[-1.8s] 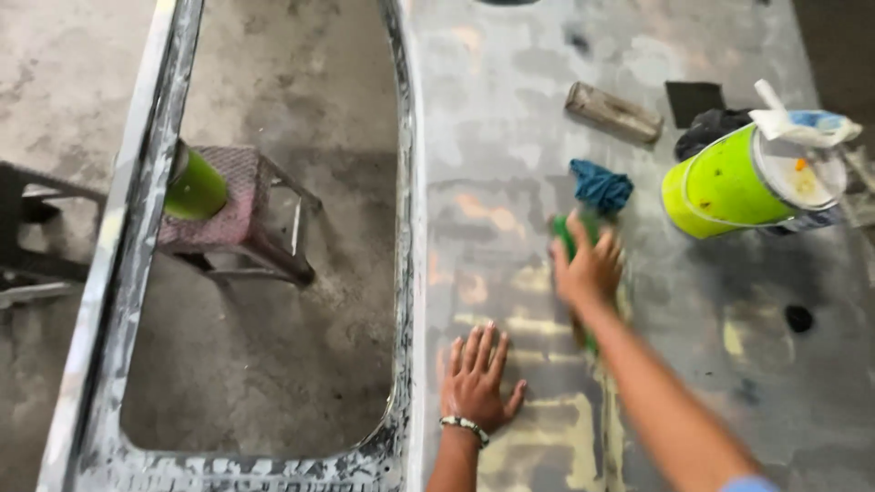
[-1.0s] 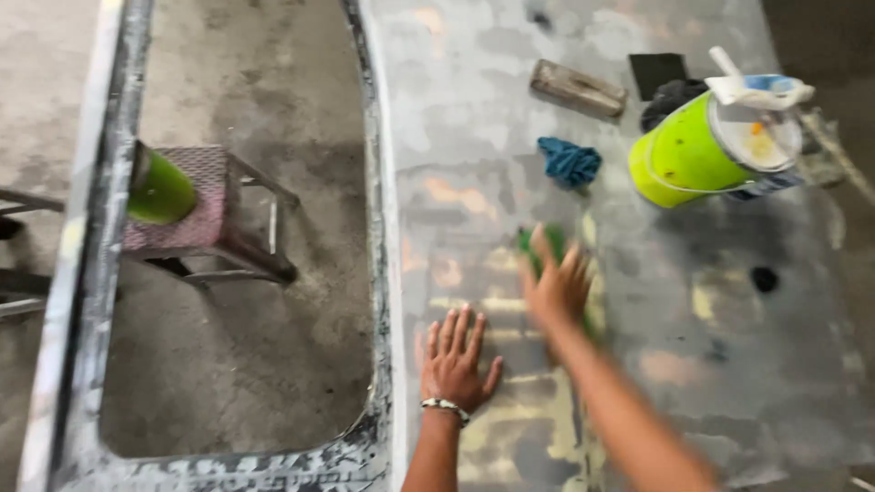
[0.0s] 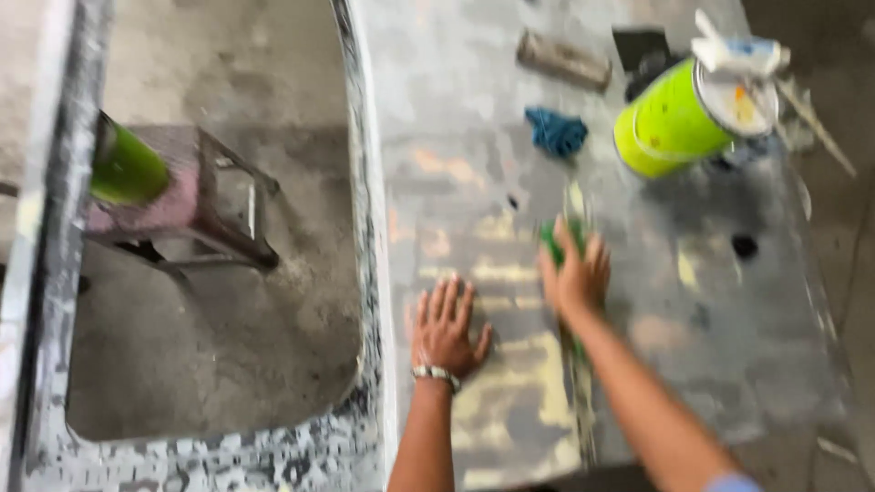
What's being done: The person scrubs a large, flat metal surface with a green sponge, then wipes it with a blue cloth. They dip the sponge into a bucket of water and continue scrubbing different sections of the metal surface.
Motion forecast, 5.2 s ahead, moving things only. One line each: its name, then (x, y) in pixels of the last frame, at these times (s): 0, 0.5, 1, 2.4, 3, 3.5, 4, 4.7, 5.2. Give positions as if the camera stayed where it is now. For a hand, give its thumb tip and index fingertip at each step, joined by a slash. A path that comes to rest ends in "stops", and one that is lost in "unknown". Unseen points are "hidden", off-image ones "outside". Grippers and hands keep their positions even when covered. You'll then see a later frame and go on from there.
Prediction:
green sanding block with sandpaper: (573, 287) (569, 311) (583, 395) (591, 434) (596, 424) (599, 421) (635, 413) (638, 406) (643, 411)
left hand: (488, 326)/(470, 284) (472, 317)/(466, 283) (543, 449)/(506, 407) (497, 449)/(458, 408) outside/(562, 454) (502, 475)/(457, 459) (589, 418)/(564, 374) (589, 255)/(571, 217) (599, 361)/(583, 316)
right hand: (535, 270)/(552, 236) (531, 290)/(544, 259) (536, 368)/(545, 333) (543, 409)/(556, 374) (556, 394)/(566, 355) (567, 390)/(583, 354) (636, 368)/(626, 336) (638, 369)/(628, 340) (659, 370)/(633, 343)

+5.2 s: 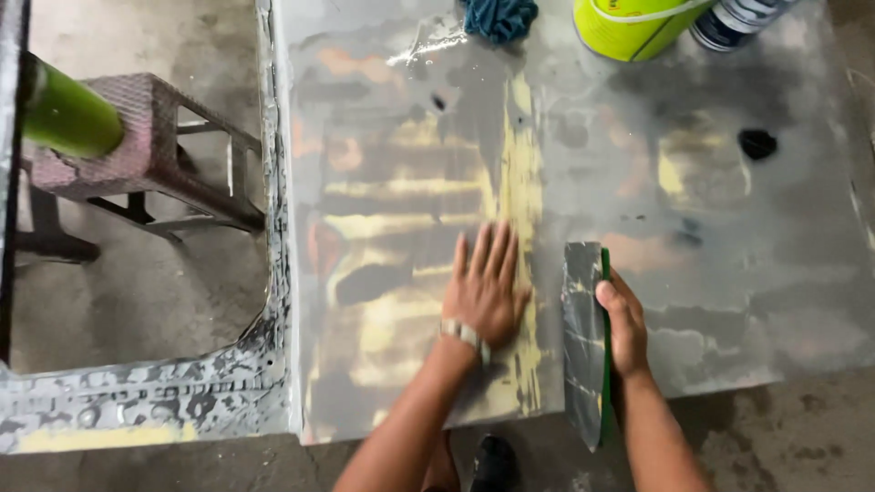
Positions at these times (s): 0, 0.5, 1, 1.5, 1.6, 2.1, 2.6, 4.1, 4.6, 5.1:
green sanding block with sandpaper: (588, 342) (590, 354) (594, 350) (602, 338) (599, 348) (590, 354) (587, 351) (588, 387) (596, 387) (564, 385)
left hand: (532, 283)/(514, 231) (555, 394)/(533, 336) (549, 206)/(524, 157) (556, 153)/(530, 104) (555, 177)/(530, 127) (556, 323)/(528, 268) (558, 406)/(531, 348) (547, 406)/(529, 350) (553, 275)/(535, 224) (515, 336)/(521, 292)
right hand: (604, 287)/(582, 262) (609, 298)/(593, 270) (611, 296)/(597, 266) (623, 295)/(606, 269) (618, 298)/(604, 271) (615, 299)/(604, 268) (610, 295)/(599, 266) (598, 329)/(596, 296) (595, 334)/(599, 298) (530, 324)/(553, 290)

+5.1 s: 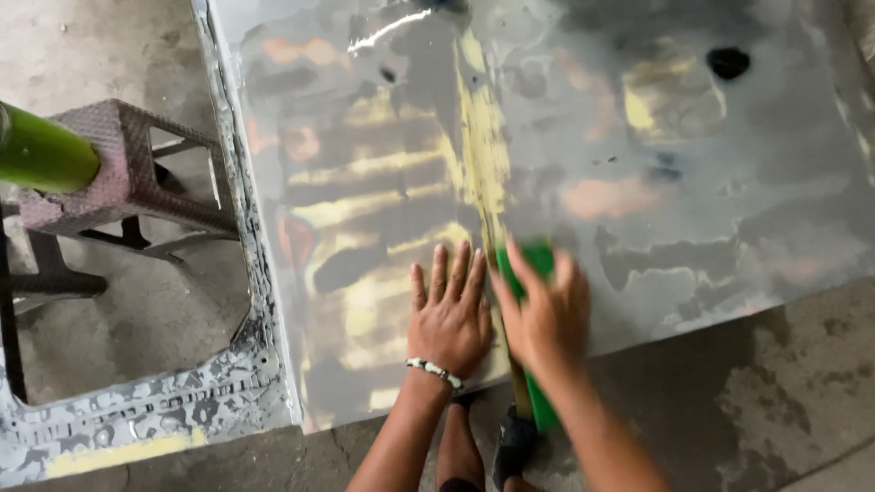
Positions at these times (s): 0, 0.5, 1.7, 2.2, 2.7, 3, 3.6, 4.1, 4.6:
green sanding block with sandpaper: (536, 335) (505, 223) (502, 238) (511, 288) (477, 138) (467, 83) (474, 141) (464, 93) (482, 104)
left hand: (479, 295)/(476, 249) (470, 279)/(467, 236) (462, 282)/(457, 236) (464, 270)/(459, 226) (442, 145)/(432, 102) (438, 125)/(432, 83) (438, 125)/(428, 82) (439, 125)/(430, 81) (442, 124)/(435, 83)
right hand: (492, 280)/(509, 241) (471, 202)/(485, 168) (465, 203)/(479, 166) (473, 244)/(486, 204) (444, 97)/(455, 54) (438, 52)/(447, 12) (442, 101)/(450, 59) (434, 56)/(441, 10) (445, 61)/(455, 21)

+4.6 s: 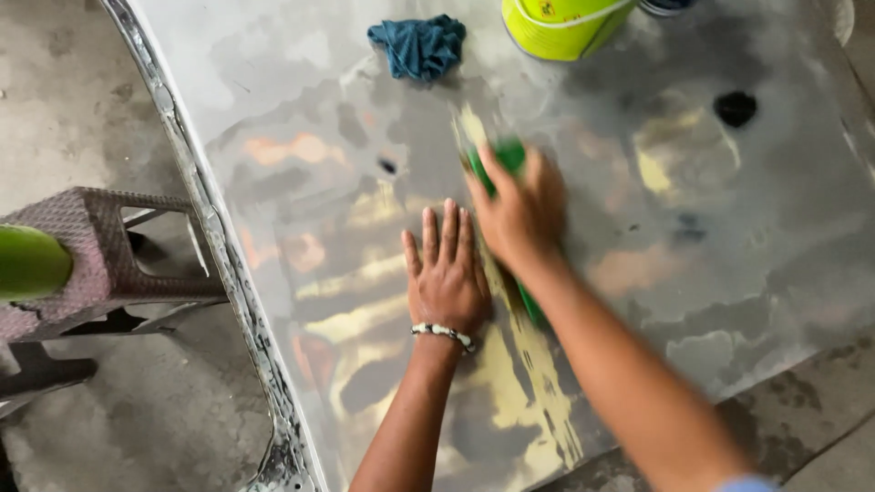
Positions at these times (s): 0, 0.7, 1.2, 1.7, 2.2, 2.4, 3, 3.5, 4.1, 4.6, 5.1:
green sanding block with sandpaper: (518, 232) (585, 446) (602, 427) (616, 488) (615, 480) outside (576, 481) outside outside outside outside
left hand: (474, 251)/(463, 208) (497, 298)/(498, 256) outside/(559, 465) (543, 440)/(536, 393) outside/(554, 489) outside/(538, 450) (520, 485)/(517, 441) outside/(507, 469) outside/(459, 462) outside/(459, 465) outside/(452, 452)
right hand: (473, 187)/(482, 149) (539, 389)/(550, 349) (555, 387)/(572, 340) (565, 454)/(588, 406) (566, 453)/(580, 411) outside/(576, 464) (542, 457)/(556, 420) (545, 469)/(561, 435) outside/(523, 481) outside/(517, 488) outside

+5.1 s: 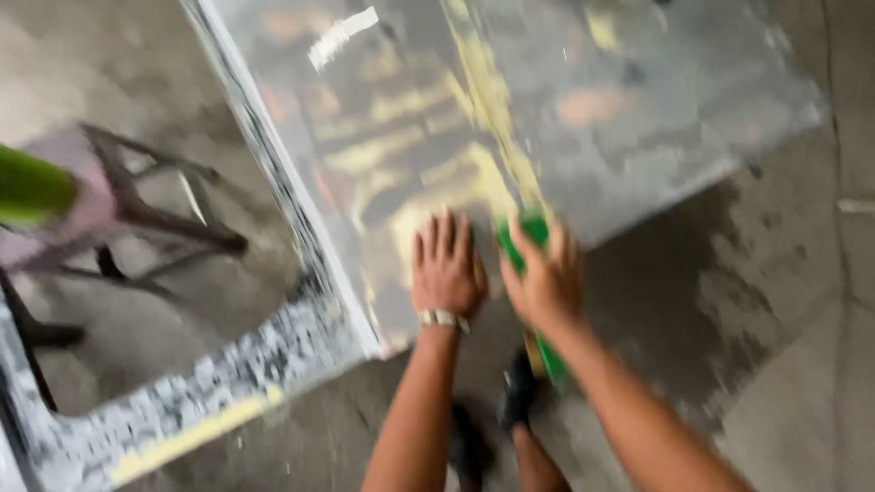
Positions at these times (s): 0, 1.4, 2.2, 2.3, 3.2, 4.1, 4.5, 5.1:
green sanding block with sandpaper: (540, 295) (530, 314) (541, 297) (544, 264) (553, 257) (562, 269) (536, 281) (522, 253)
left hand: (473, 251)/(462, 213) (468, 248)/(459, 213) (468, 246)/(459, 214) (468, 243)/(459, 212) (465, 248)/(454, 213) (464, 247)/(450, 206) (461, 244)/(445, 206) (450, 255)/(437, 212)
right hand: (503, 265)/(510, 224) (495, 260)/(508, 222) (497, 255)/(509, 221) (501, 240)/(515, 205) (506, 236)/(516, 199) (511, 244)/(523, 207) (496, 246)/(505, 212) (477, 235)/(484, 201)

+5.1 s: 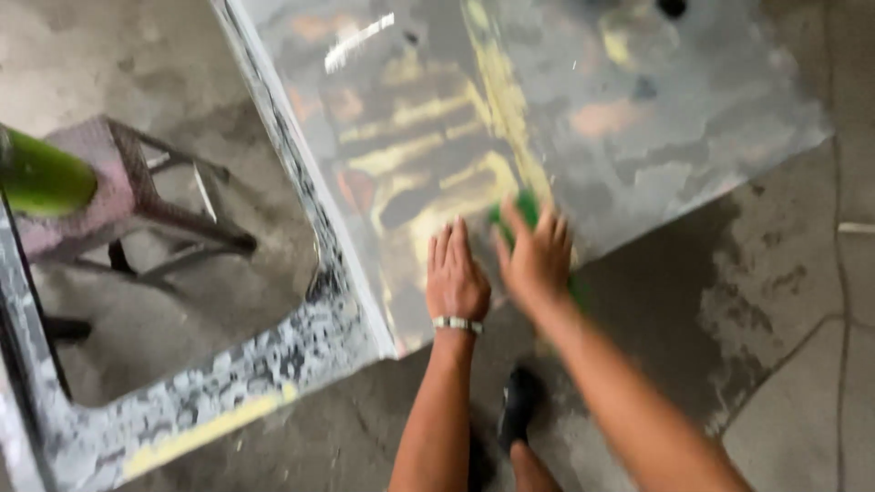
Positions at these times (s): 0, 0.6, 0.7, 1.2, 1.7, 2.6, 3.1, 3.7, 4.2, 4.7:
green sanding block with sandpaper: (537, 264) (524, 258) (524, 296) (532, 254) (550, 290) (590, 305) (605, 241) (611, 235) (622, 255) (615, 227)
left hand: (467, 264)/(457, 223) (473, 261)/(449, 225) (475, 261)/(446, 224) (478, 258)/(453, 220) (484, 263)/(472, 229) (500, 261)/(484, 222) (534, 284)/(521, 241) (569, 265)/(554, 222) (568, 264)/(561, 221) (558, 262)/(547, 222)
right hand: (494, 246)/(502, 214) (482, 241)/(488, 206) (482, 255)/(483, 220) (491, 242)/(498, 211) (504, 264)/(508, 228) (535, 274)/(539, 237) (560, 228)/(570, 190) (573, 213)/(584, 171) (575, 221)/(584, 177) (563, 216)/(585, 177)

